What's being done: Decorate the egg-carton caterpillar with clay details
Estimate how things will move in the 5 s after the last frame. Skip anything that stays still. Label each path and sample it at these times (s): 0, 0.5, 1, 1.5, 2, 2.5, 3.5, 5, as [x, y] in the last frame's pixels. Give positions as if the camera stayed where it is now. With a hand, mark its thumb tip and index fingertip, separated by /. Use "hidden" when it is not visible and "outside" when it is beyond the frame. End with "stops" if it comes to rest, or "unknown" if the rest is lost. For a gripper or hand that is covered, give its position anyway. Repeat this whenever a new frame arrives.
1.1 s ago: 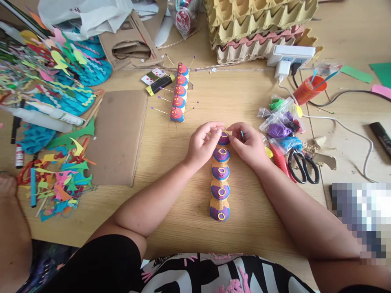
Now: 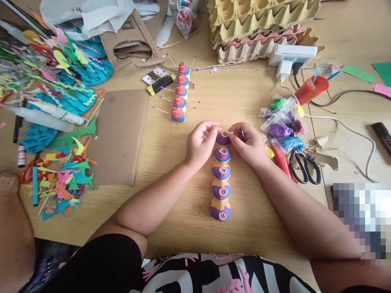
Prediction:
right hand: [230, 136]/[229, 133] [229, 136]/[224, 133] [230, 136]/[224, 132] [234, 136]/[225, 134] [235, 136]/[225, 137] [237, 132]/[229, 130] [246, 119]/[239, 131] [243, 122]/[237, 134]

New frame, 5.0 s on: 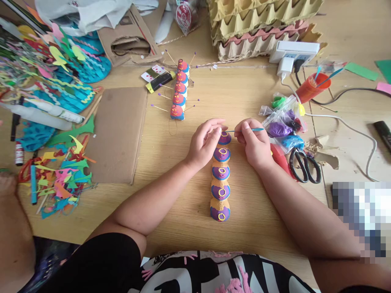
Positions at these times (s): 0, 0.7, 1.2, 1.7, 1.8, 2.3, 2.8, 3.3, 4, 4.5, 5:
purple and blue egg-carton caterpillar: [221, 173] [221, 173] [221, 173] [221, 173] [221, 173] [221, 173] [220, 168] [221, 151] [222, 152] [220, 144] [220, 144]
teal sculpting tool: [247, 130] [247, 130] [251, 121] [252, 123] [252, 123] [244, 132] [243, 132] [245, 129] [244, 130] [247, 128] [245, 125]
left hand: [221, 128]/[225, 122] [221, 128]/[225, 122] [223, 131]/[224, 124] [216, 128]/[218, 122] [215, 132]/[220, 123] [212, 126]/[211, 116] [211, 124]/[211, 115] [210, 124]/[211, 114] [214, 126]/[213, 115] [212, 124]/[211, 114] [229, 138]/[226, 130]
right hand: [243, 121]/[237, 133] [244, 120]/[237, 132] [258, 108]/[250, 119] [238, 124]/[249, 120] [238, 123]/[248, 120] [236, 132]/[236, 132] [233, 130]/[235, 131] [233, 126]/[238, 128] [236, 129]/[239, 129] [238, 127]/[241, 126] [232, 132]/[239, 125]

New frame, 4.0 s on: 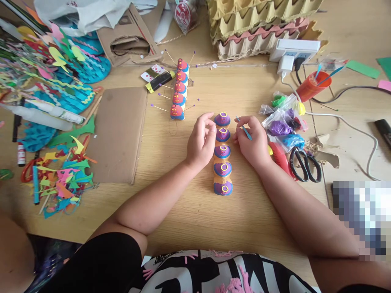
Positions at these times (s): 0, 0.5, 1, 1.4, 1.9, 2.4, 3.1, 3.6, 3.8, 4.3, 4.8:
purple and blue egg-carton caterpillar: [222, 151] [220, 143] stops
teal sculpting tool: [244, 129] [248, 128] [245, 125] [241, 127] [250, 116] [246, 125] [250, 120] [246, 118] [251, 119] [252, 119] [254, 116]
tiny yellow clay piece: hidden hidden [230, 136] [228, 134] [228, 132] [226, 131] [221, 125] stops
left hand: [214, 126]/[213, 115] [212, 124]/[211, 114] [229, 137]/[226, 130] [230, 138]/[225, 135] [226, 133]/[223, 133] [221, 128]/[226, 131] [218, 125]/[222, 128] stops
right hand: [236, 128]/[239, 128] [238, 126]/[241, 125] [232, 131]/[239, 124] [228, 135]/[234, 126] [245, 122]/[237, 125] [226, 134]/[225, 132] [233, 124]/[233, 127] [236, 124]/[235, 139] [237, 121]/[236, 123] [240, 121]/[244, 127] [241, 119]/[244, 127]

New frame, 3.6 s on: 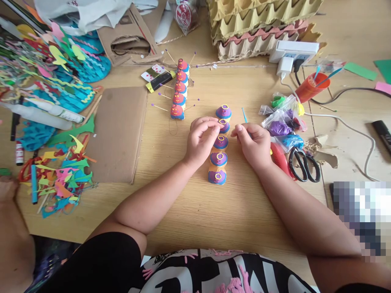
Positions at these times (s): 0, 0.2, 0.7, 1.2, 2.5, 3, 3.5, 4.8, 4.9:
teal sculpting tool: [246, 118] [251, 119] [252, 119] [254, 116] [256, 123] [256, 130] [253, 123] [255, 124] [256, 125]
right hand: [236, 124]/[235, 138] [238, 121]/[236, 123] [241, 121]/[244, 126] [242, 119]/[244, 127] [245, 117]/[247, 120] [247, 117]/[240, 120] [242, 119]/[238, 118] [243, 118]/[242, 118] [241, 118]/[242, 119]

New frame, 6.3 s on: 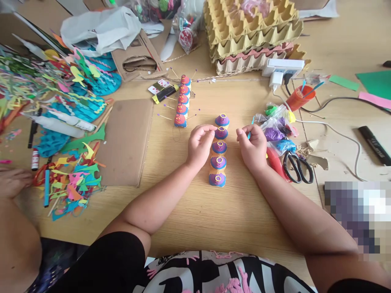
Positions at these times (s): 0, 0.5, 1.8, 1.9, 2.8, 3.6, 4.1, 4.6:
teal sculpting tool: [251, 128] [246, 132] [322, 136] [327, 135] [250, 165] stops
bag of purple clay: [273, 133] [273, 133] [273, 133] [273, 133] [273, 133] [275, 130] [287, 123] [315, 109]
right hand: [237, 127]/[240, 136] [233, 133]/[235, 145] [300, 145]/[299, 143] [304, 144]/[303, 147] [261, 159]/[255, 156] [267, 137]/[276, 122] [278, 130]/[290, 121] [297, 115]/[314, 107]

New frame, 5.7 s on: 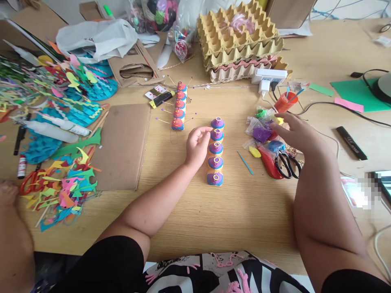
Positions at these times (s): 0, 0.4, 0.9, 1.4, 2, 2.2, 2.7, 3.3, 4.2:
bag of purple clay: [261, 133] [261, 133] [261, 133] [262, 132] [282, 118] [284, 119] [271, 123] stops
small bag of black clay: [264, 130] [264, 130] [264, 130] [264, 130] [264, 130] [264, 130] [264, 130] [259, 132] [228, 138]
left hand: [208, 132]/[211, 130] [207, 132]/[209, 129] [207, 132]/[209, 129] [207, 132]/[209, 129] [207, 132]/[209, 129] [207, 132]/[209, 129] [207, 132]/[209, 129] [207, 132]/[209, 129] [218, 135]/[218, 135]
right hand: [273, 124]/[275, 115] [278, 133]/[282, 131] [283, 147]/[287, 147] [260, 134]/[261, 121] [277, 122]/[281, 100] [276, 123]/[283, 101] [264, 127]/[268, 108] [261, 128]/[262, 126] [230, 138]/[235, 143]

